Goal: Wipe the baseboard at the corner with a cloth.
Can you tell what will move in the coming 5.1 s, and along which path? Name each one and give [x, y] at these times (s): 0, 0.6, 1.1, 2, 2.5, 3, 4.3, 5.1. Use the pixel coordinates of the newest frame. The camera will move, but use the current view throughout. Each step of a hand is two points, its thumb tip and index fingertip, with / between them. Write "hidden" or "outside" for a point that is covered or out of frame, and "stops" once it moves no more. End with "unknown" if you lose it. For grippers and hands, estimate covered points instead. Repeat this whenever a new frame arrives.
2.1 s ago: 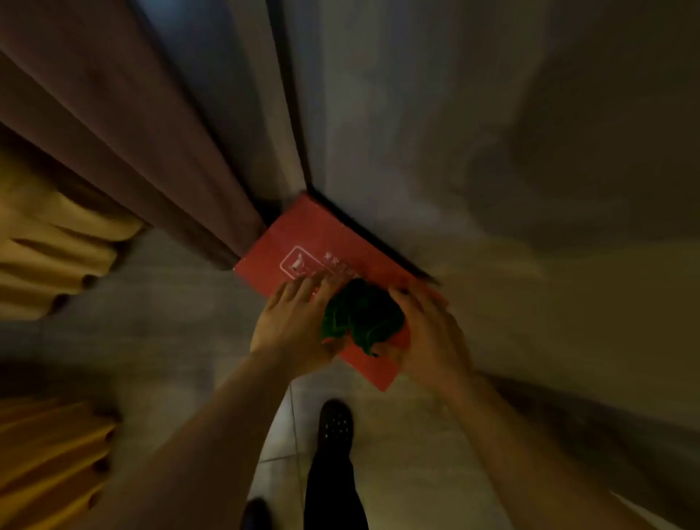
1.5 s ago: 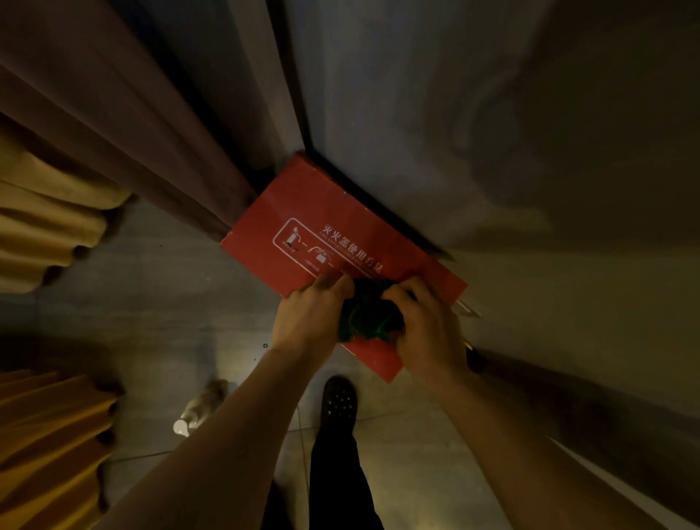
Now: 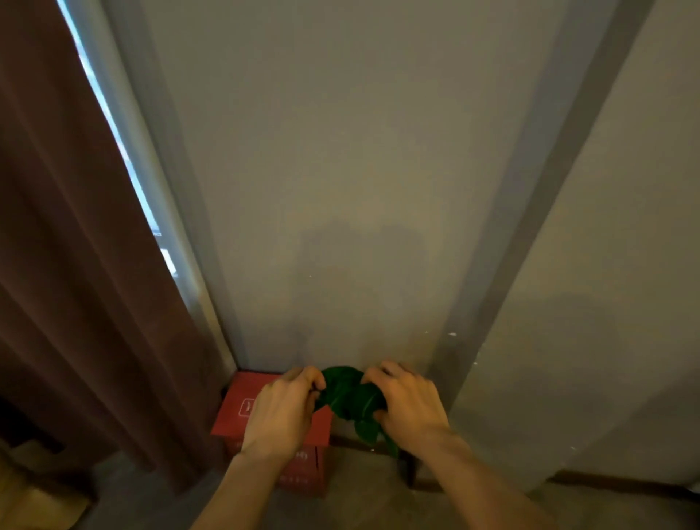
green cloth: [353, 398] [469, 385] [469, 424] [403, 449] [392, 478] [380, 479] [372, 474] [366, 465]
left hand: [313, 394]/[322, 386] [433, 380]/[444, 374] [432, 415]/[440, 409] [381, 446]/[385, 442] [376, 477]/[379, 472] [366, 480]/[370, 476] [367, 475]/[367, 467] [373, 483]/[355, 456]
right hand: [376, 407]/[362, 379] [491, 400]/[478, 370] [488, 439]/[475, 412] [417, 468]/[413, 449] [403, 494]/[399, 475] [391, 493]/[385, 474] [368, 487]/[366, 465] [375, 486]/[366, 467]

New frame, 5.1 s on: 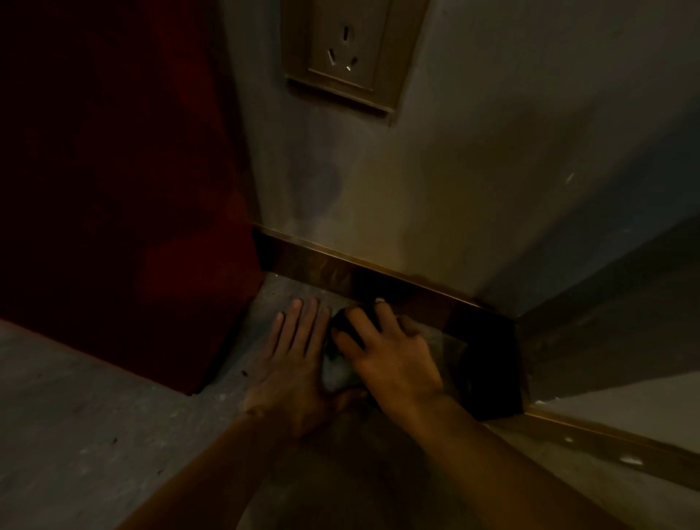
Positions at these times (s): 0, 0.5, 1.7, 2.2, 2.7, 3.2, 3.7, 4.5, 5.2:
green cloth: [352, 333] [367, 304] [431, 375] [370, 377] [393, 375] [440, 398] [555, 485] outside [571, 501]
left hand: [366, 386]/[323, 306] [364, 386]/[324, 307] [363, 387]/[323, 305] [364, 423]/[333, 307] [363, 372]/[375, 365] [409, 395]/[445, 345] [518, 487]/[514, 398] outside/[578, 487] outside/[539, 462]
right hand: [370, 393]/[349, 338] [360, 323]/[352, 313] [443, 379]/[433, 348] [362, 395]/[365, 356] [408, 358]/[417, 335] [404, 421]/[443, 337] [522, 478]/[545, 441] outside outside/[575, 494]

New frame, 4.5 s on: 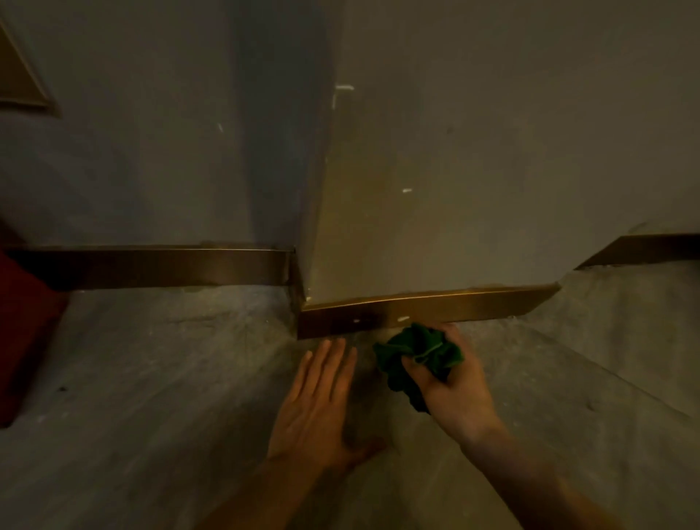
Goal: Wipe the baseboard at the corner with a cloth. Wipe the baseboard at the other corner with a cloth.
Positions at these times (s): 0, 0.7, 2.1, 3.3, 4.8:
green cloth: [416, 360] [363, 360] [409, 329] [426, 384] hidden
left hand: [394, 445]/[354, 346] [393, 417]/[347, 347] [394, 421]/[343, 349] [413, 404]/[430, 323] unknown
right hand: [404, 359]/[416, 328] [365, 389]/[365, 354] [428, 346]/[427, 331] [420, 370]/[415, 360] unknown

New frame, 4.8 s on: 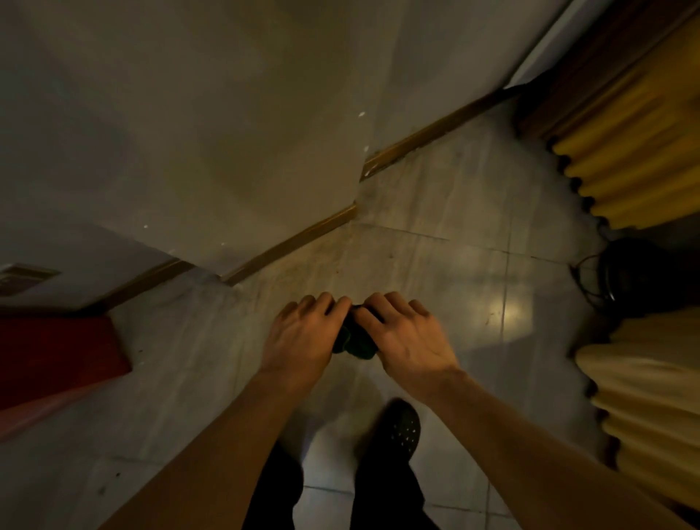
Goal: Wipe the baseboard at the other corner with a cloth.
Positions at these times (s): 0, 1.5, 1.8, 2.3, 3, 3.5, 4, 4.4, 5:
green cloth: [355, 334] [498, 153] [480, 160] [412, 182] [386, 191] [379, 187] [376, 186] [381, 180] [398, 170]
left hand: [331, 332]/[339, 309] [477, 162]/[479, 144] [466, 173]/[466, 147] [402, 190]/[401, 172] [376, 192]/[373, 180] [394, 193]/[358, 183] stops
right hand: [382, 347]/[357, 315] [518, 159]/[498, 140] [505, 169]/[479, 147] [428, 182]/[406, 179] [394, 191]/[381, 186] [392, 185]/[373, 175] [376, 178]/[363, 177] [388, 169]/[375, 168] [410, 159]/[394, 155]

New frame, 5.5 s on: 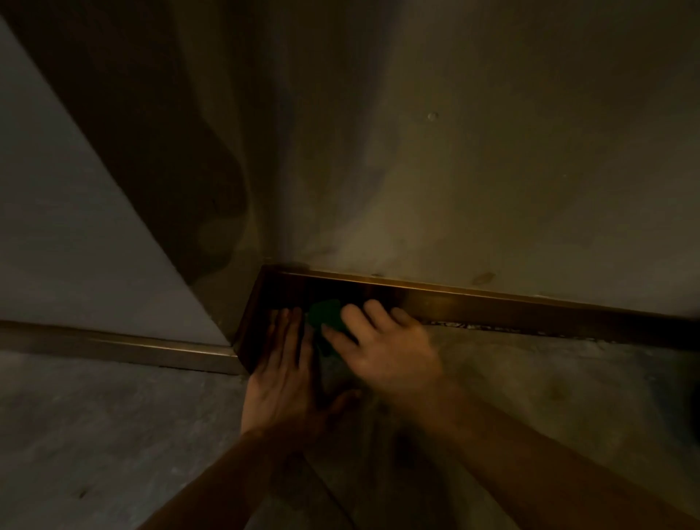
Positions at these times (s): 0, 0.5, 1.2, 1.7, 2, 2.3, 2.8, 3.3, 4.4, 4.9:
green cloth: [331, 325] [331, 317] [431, 339] [443, 321] [399, 355] [386, 392] [404, 364] [392, 398] hidden hidden
left hand: [357, 386]/[308, 323] [360, 386]/[308, 317] [361, 386]/[310, 311] [357, 385]/[309, 311] [376, 413]/[337, 302] [376, 412]/[387, 344] [368, 364]/[391, 331] [347, 391]/[367, 355] unknown
right hand: [350, 342]/[335, 323] [347, 329]/[337, 311] [448, 322]/[427, 312] [471, 336]/[456, 311] [413, 374]/[401, 352] [384, 395]/[379, 367] [437, 372]/[419, 329] [437, 421]/[423, 367] unknown

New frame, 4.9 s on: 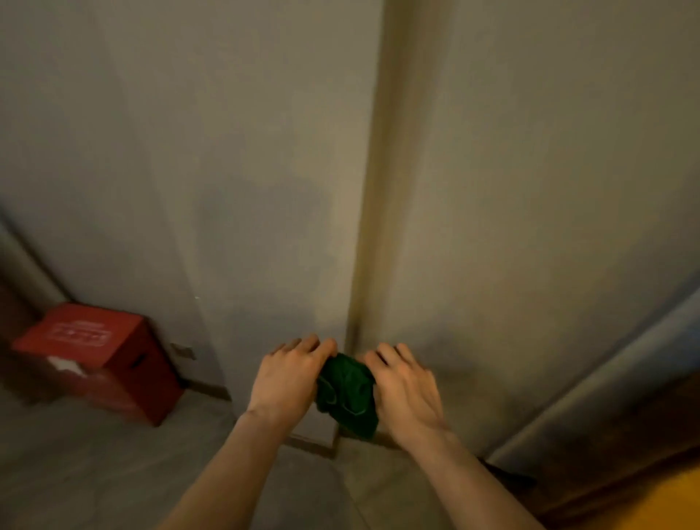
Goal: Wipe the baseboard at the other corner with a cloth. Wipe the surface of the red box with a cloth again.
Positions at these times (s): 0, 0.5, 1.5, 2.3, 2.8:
green cloth: [348, 393] [106, 349] outside [76, 330] [83, 338]
left hand: [315, 387]/[328, 360] [57, 369]/[71, 317] outside [63, 340]/[59, 324] [93, 344]/[75, 329]
right hand: [370, 385]/[361, 367] [151, 328]/[117, 312] [3, 325]/outside [97, 326]/[84, 323] [99, 342]/[90, 327]

